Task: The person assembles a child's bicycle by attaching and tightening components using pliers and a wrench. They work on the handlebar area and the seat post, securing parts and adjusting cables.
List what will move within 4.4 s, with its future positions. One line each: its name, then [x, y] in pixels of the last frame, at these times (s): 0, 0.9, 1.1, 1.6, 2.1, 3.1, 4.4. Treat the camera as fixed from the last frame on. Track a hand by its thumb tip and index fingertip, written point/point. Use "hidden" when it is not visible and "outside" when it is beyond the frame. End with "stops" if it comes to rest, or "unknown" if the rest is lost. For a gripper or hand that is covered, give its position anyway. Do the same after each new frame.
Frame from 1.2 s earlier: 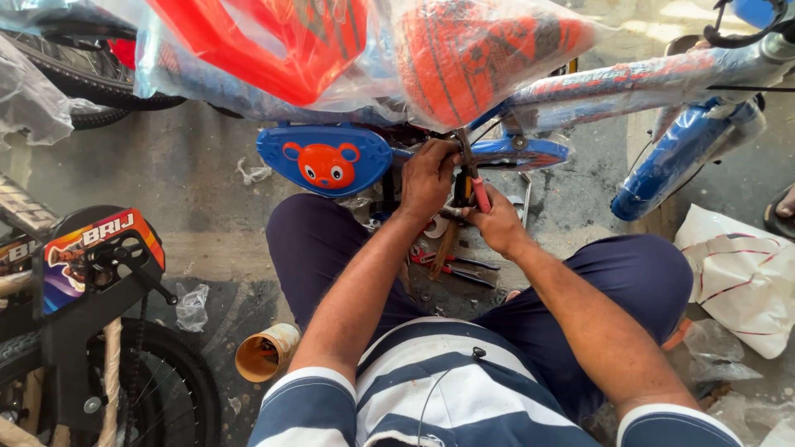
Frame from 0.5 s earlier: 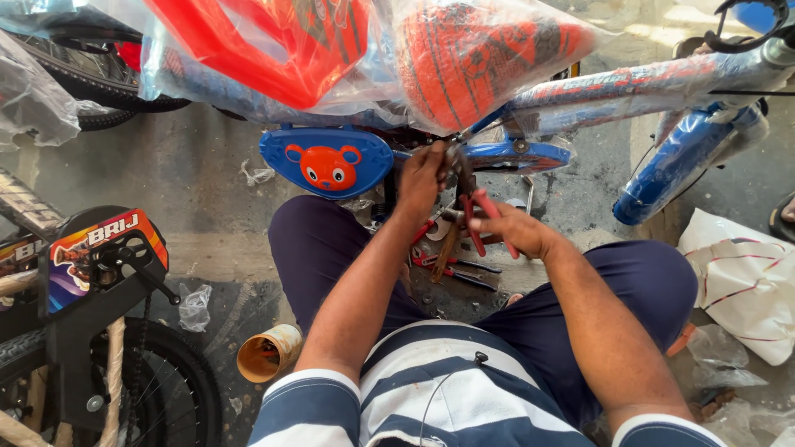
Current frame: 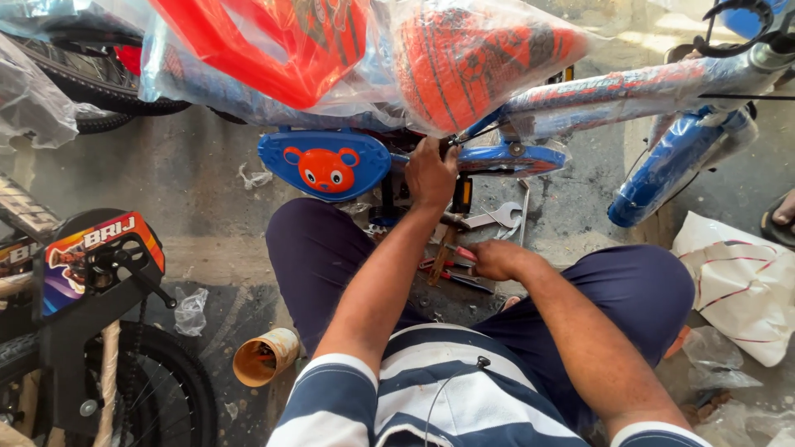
red-handled pliers: [465, 253] [465, 253] [462, 253] [463, 251] [464, 251] [559, 195] [561, 201]
left hand: [458, 148]/[443, 146] [452, 152]/[451, 149] [471, 150]/[467, 137] [482, 138]/[481, 129] [490, 137]/[487, 127] [503, 142]/[510, 136] [513, 170]/[514, 162]
right hand: [473, 273]/[473, 258] [472, 272]/[477, 259] [472, 272]/[474, 258] [470, 272]/[475, 258] [473, 271]/[478, 259] [557, 224]/[577, 227] [568, 222]/[577, 204]

